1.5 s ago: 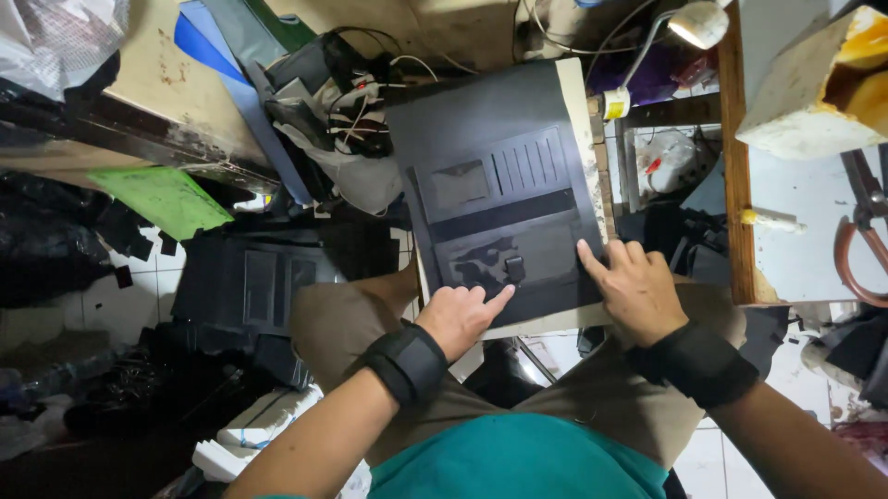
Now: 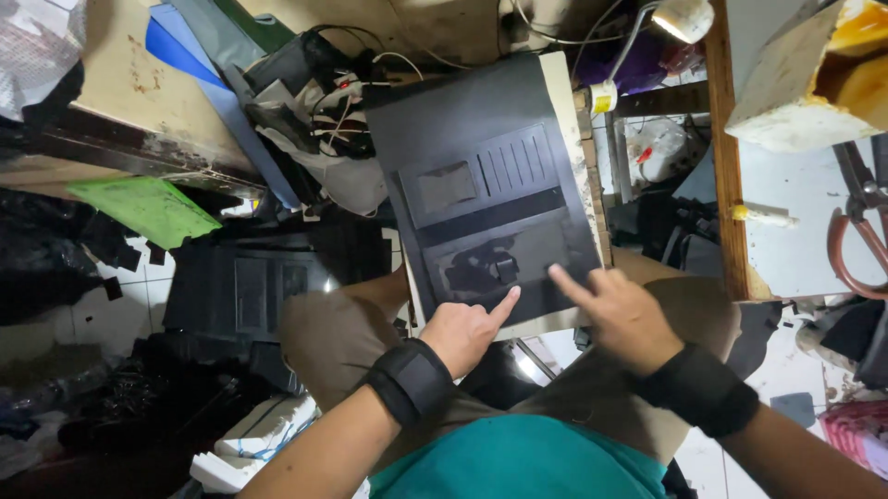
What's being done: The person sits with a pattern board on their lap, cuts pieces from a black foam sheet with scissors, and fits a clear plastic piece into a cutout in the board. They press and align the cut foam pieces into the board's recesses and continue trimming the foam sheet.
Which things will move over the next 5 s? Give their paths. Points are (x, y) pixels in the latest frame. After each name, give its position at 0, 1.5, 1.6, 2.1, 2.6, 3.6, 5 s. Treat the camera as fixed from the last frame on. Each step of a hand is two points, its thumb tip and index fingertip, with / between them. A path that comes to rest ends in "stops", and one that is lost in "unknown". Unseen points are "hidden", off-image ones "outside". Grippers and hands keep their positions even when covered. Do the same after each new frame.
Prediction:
black folder panel with card slots and clear pocket: (481, 191) (481, 191) (481, 191) (481, 191) (481, 191) (483, 203) (243, 333)
left hand: (484, 325)/(517, 293) (485, 339)/(522, 294) (486, 338)/(518, 292) (449, 289)/(446, 256) (459, 299)/(442, 250) (497, 335)/(490, 292) (128, 322)/(136, 322)
right hand: (593, 305)/(553, 268) (603, 261)/(563, 217) (606, 266)/(565, 219) (606, 261)/(583, 220) (581, 262)/(576, 215) (587, 302)/(572, 281) unknown

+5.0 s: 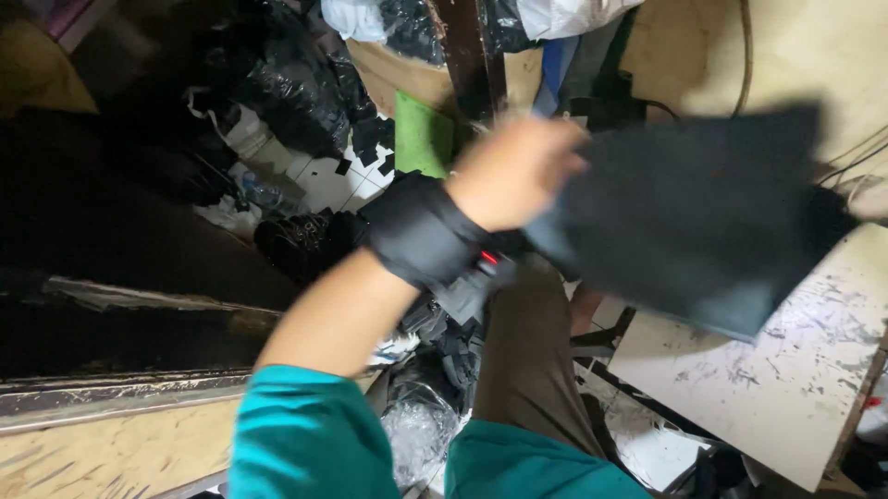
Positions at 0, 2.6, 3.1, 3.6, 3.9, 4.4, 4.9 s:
black folder panel with card slots and clear pocket: (680, 222) hidden hidden (424, 211) stops
black folder panel with card slots and fabric flap: hidden outside outside outside outside (704, 308) (693, 310)

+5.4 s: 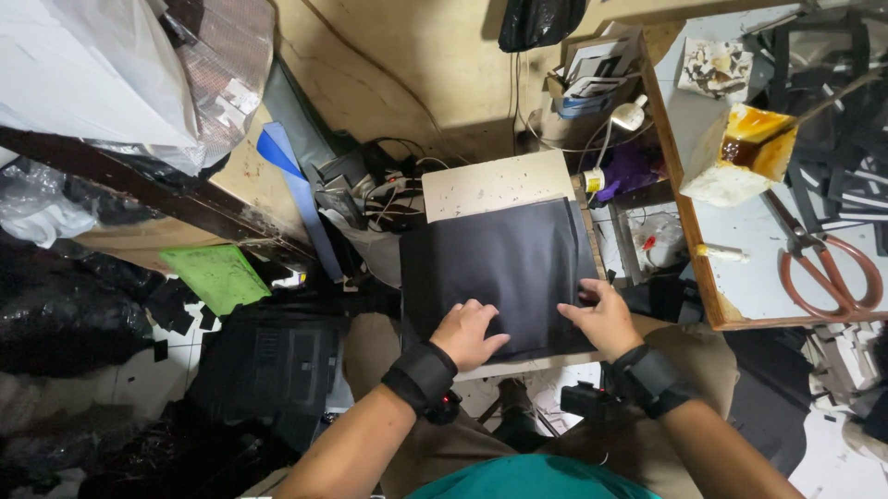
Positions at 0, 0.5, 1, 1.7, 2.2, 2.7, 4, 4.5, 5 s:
black folder panel with card slots and fabric flap: (493, 284) (466, 284) (473, 288) (486, 281) stops
large scissors with copper-colored handles: (801, 241) (801, 241) (801, 241) (801, 241) (825, 253) (818, 325) (587, 350) (617, 353) (610, 361)
left hand: (503, 339)/(495, 316) (364, 277)/(345, 273) (517, 343)/(529, 306) (527, 353)/(525, 330) (533, 352)/(517, 354) (528, 344)/(521, 349) (528, 344)/(519, 347) (547, 339)/(537, 326) (535, 327)/(528, 334)
right hand: (558, 309)/(580, 284) (559, 309)/(560, 291) (568, 305)/(580, 283) (616, 326)/(618, 304) (810, 273)/(833, 251) (820, 351)/(790, 357) (606, 383)/(592, 345) (641, 388)/(628, 344) (625, 392)/(615, 353)

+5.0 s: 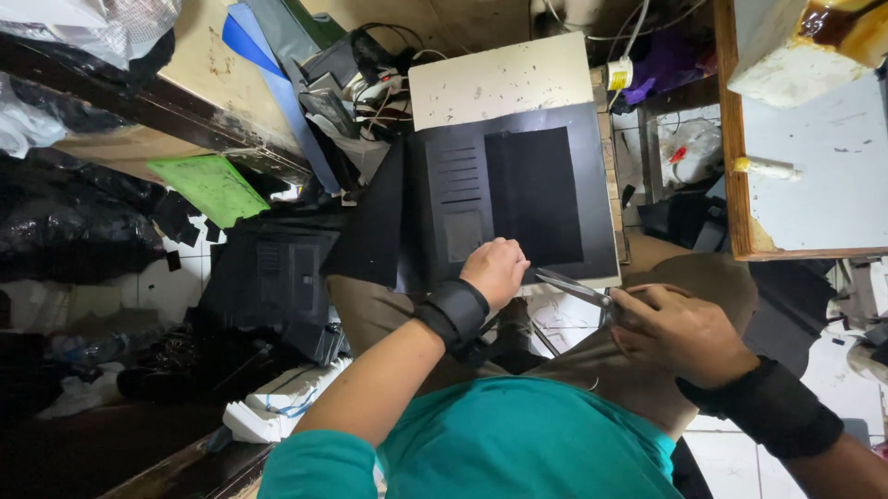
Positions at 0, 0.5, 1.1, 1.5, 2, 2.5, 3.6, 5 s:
large scissors with copper-colored handles: (604, 301) (589, 297) (602, 289) (596, 235) (561, 186) (566, 187) (557, 182) (572, 176)
left hand: (526, 260)/(519, 268) (525, 265)/(514, 270) (510, 325)/(497, 322) (490, 192)/(481, 187) (507, 153)/(500, 144) (505, 142)/(501, 150) (517, 147)/(512, 151) (514, 142)/(514, 150)
right hand: (617, 334)/(611, 292) (609, 336)/(587, 283) (621, 326)/(609, 280) (603, 272)/(600, 232) (563, 220)/(570, 183) (567, 218)/(570, 187) (557, 224)/(560, 184) (573, 212)/(579, 181)

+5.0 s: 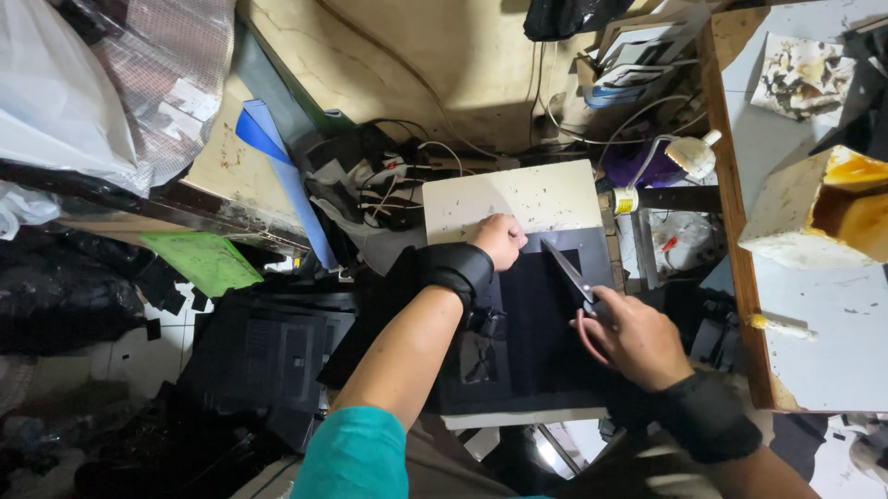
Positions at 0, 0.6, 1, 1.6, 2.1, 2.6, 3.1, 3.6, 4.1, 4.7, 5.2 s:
black folder panel with card slots and fabric flap: (483, 326) (483, 326) (483, 326) (483, 326) (478, 322) (480, 315) (458, 320) (468, 313) stops
large scissors with copper-colored handles: (587, 295) (570, 293) (579, 295) (568, 293) (876, 397) outside (886, 313) stops
small white glue applicator: (783, 326) (783, 326) (783, 326) (783, 326) (783, 326) (783, 326) (774, 315) outside (875, 182) outside (797, 270)
left hand: (523, 239)/(524, 245) (527, 238)/(525, 242) (522, 246)/(511, 241) (523, 240)/(516, 245) (436, 308)/(419, 295) (464, 323)/(441, 318) (438, 325)/(416, 320) (586, 333)/(553, 312) (552, 335)/(553, 304) (555, 321)/(551, 303) (546, 312)/(541, 280)
right hand: (586, 325)/(592, 291) (570, 329)/(571, 287) (582, 330)/(583, 290) (570, 328)/(572, 285) (860, 445)/outside outside (784, 329)/(793, 319) outside (879, 186)/(876, 158) outside (820, 271)/(813, 255)

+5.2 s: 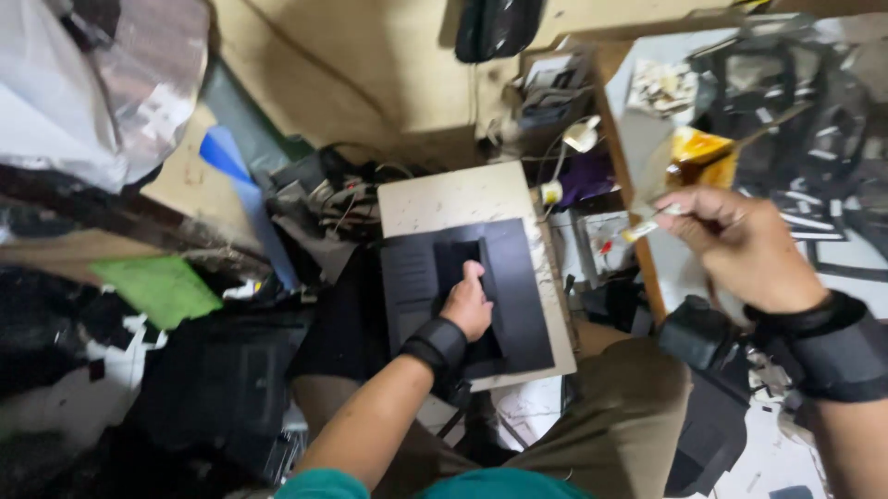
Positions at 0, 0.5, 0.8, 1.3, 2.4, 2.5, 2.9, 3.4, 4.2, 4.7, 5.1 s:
small white glue applicator: (648, 225) (515, 240) (504, 235) (504, 252) (513, 348) (513, 350) (595, 335) (708, 290) (677, 286) stops
left hand: (489, 303)/(482, 275) (487, 309)/(477, 282) (486, 309)/(477, 284) (486, 309)/(477, 284) (485, 305)/(473, 279) (486, 305)/(474, 279) (491, 306)/(490, 284) (507, 352)/(501, 268) (404, 282)/(391, 291) (399, 304)/(379, 289) (407, 295)/(397, 272)
right hand: (663, 224)/(658, 213) (515, 244)/(510, 235) (505, 237)/(501, 230) (505, 252)/(503, 246) (518, 357)/(516, 357) (521, 362)/(518, 361) (606, 345)/(599, 329) (722, 305)/(733, 292) (696, 306)/(707, 283) (548, 319)/(545, 300) (536, 320)/(533, 299)

